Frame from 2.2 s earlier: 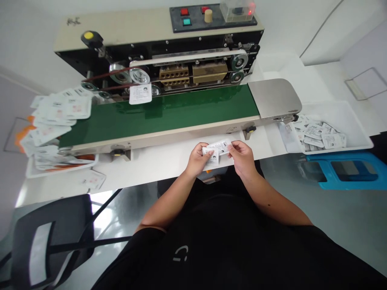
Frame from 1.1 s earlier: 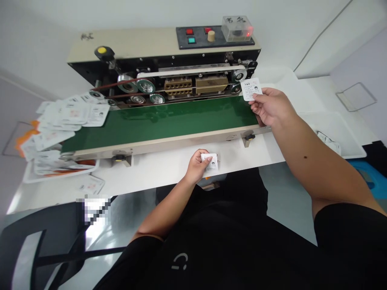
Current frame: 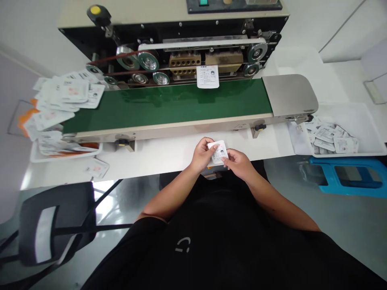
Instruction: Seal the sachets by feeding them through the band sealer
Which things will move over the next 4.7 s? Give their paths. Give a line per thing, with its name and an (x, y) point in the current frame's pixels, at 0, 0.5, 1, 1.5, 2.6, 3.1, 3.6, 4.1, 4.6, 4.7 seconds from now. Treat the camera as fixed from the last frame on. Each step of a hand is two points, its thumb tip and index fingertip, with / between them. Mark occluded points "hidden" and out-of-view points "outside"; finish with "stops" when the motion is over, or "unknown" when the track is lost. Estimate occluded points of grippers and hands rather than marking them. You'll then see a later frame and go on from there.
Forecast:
white sachet: (218, 151) (239, 129) (277, 69) (252, 67) (83, 87) stops
small bunch of white sachets: hidden hidden hidden hidden hidden (348, 129) (342, 127) (225, 147) stops
left hand: (217, 145)/(213, 145) (212, 143)/(213, 144) (212, 144)/(214, 144) (212, 144)/(214, 145) (215, 144)/(215, 145) (217, 145)/(216, 146) (221, 149)/(219, 148) (222, 154)/(219, 143) (218, 146)/(217, 144) (218, 147)/(216, 142)
right hand: (221, 158)/(220, 157) (245, 134)/(246, 136) (281, 85)/(281, 81) (261, 79)/(261, 76) unknown

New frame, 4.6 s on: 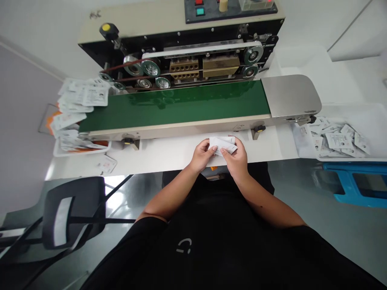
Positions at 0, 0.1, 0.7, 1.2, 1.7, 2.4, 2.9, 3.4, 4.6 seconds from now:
white sachet: hidden hidden hidden (225, 148) (281, 68) (90, 99) stops
white sachet: hidden hidden hidden hidden hidden hidden (216, 147) (252, 124) (250, 71)
small bunch of white sachets: (221, 148) (221, 148) (210, 149) (202, 144) (211, 146) (210, 146) (217, 157) (213, 146) (215, 149)
left hand: (216, 147)/(216, 144) (215, 147)/(215, 143) (210, 149)/(215, 140) (208, 143)/(211, 137) (219, 149)/(220, 142) (219, 151)/(218, 141) (224, 153)/(220, 148) (221, 151)/(219, 148) (221, 153)/(219, 152)
right hand: (221, 149)/(228, 138) (220, 148)/(224, 139) (212, 151)/(214, 157) (229, 150)/(231, 152) (279, 79)/(284, 76) (254, 81)/(256, 71) (221, 155)/(221, 153) (253, 133)/(255, 133) (257, 80)/(258, 77)

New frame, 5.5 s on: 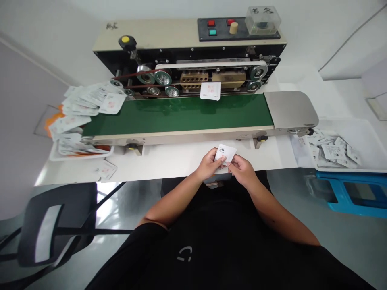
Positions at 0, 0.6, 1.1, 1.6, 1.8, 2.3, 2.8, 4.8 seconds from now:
small bunch of white sachets: (225, 154) (233, 151) (261, 133) (275, 94) (267, 86) (120, 98) stops
right hand: (226, 163)/(223, 161) (233, 158)/(233, 163) (266, 141)/(266, 141) (284, 101)/(290, 99) (275, 95)/(282, 93) (274, 89)/(272, 90) unknown

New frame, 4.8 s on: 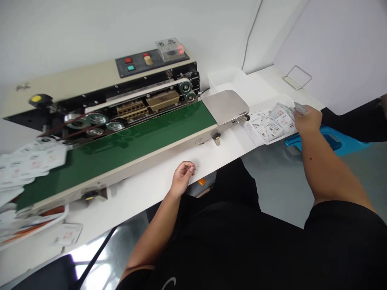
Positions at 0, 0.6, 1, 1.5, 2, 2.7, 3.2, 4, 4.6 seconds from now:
white sachet: hidden hidden hidden hidden hidden hidden hidden (205, 165) (204, 101)
small bunch of white sachets: (300, 109) (279, 106) (268, 117) (245, 139) (210, 164) (203, 170) (201, 169) (192, 165) (193, 171)
left hand: (193, 168)/(193, 166) (194, 168)/(193, 167) (193, 168)/(193, 167) (202, 174)/(201, 168) (208, 173)/(201, 162) (201, 169)/(195, 161) (198, 168)/(197, 168) (193, 167)/(193, 163) (185, 169)/(185, 163)
right hand: (294, 113)/(296, 108) (280, 114)/(282, 110) unknown

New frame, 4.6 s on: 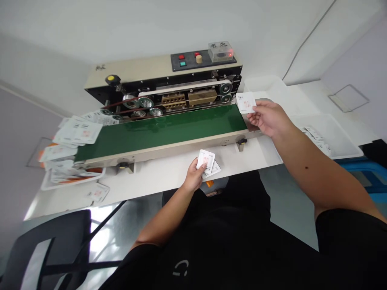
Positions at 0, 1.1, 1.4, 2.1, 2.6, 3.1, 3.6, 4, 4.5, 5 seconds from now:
white sachet: (246, 102) (99, 126) (99, 126) (99, 126) (99, 126) (99, 126) (99, 126) (99, 126) hidden hidden
white sachet: (206, 160) (208, 160) (214, 161) (220, 164) (240, 140) (243, 102) (228, 99) (95, 133) stops
small bunch of white sachets: (212, 168) (214, 168) (214, 172) (216, 174) (214, 170) (214, 170) (213, 170) (213, 170) (208, 166) (206, 159)
left hand: (206, 164)/(206, 158) (207, 164)/(208, 160) (213, 166)/(211, 162) (219, 174)/(215, 166) (217, 173)/(213, 165) (216, 173)/(213, 166) (216, 172)/(213, 166) (215, 172)/(212, 166) (212, 165)/(208, 161) (207, 161)/(205, 159)
right hand: (249, 108)/(249, 107) (220, 156)/(221, 156) (215, 165)/(217, 163) (221, 165)/(222, 161) (240, 141)/(245, 127) (257, 102)/(254, 98) (239, 103)/(242, 99) (223, 102)/(229, 104) (215, 171)/(215, 167) (226, 160)/(226, 161)

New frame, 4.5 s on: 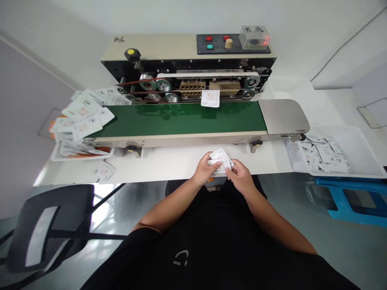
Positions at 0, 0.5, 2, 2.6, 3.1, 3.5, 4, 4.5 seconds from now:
white sachet: (223, 160) (230, 161) (254, 95) (223, 99) stops
small bunch of white sachets: (216, 163) (216, 155) (220, 160) (221, 161) (227, 158) (227, 151) (272, 129) (275, 108)
left hand: (222, 162)/(217, 158) (217, 157)/(215, 155) (218, 160)/(217, 157) (220, 161)/(219, 159) (194, 173)/(193, 165) (214, 158)/(213, 153) stops
right hand: (224, 169)/(224, 165) (237, 160)/(237, 160) (254, 103)/(259, 100) (226, 166)/(226, 158) (229, 161)/(229, 161) (230, 153)/(231, 155) (277, 126)/(283, 125) (271, 111)/(273, 108)

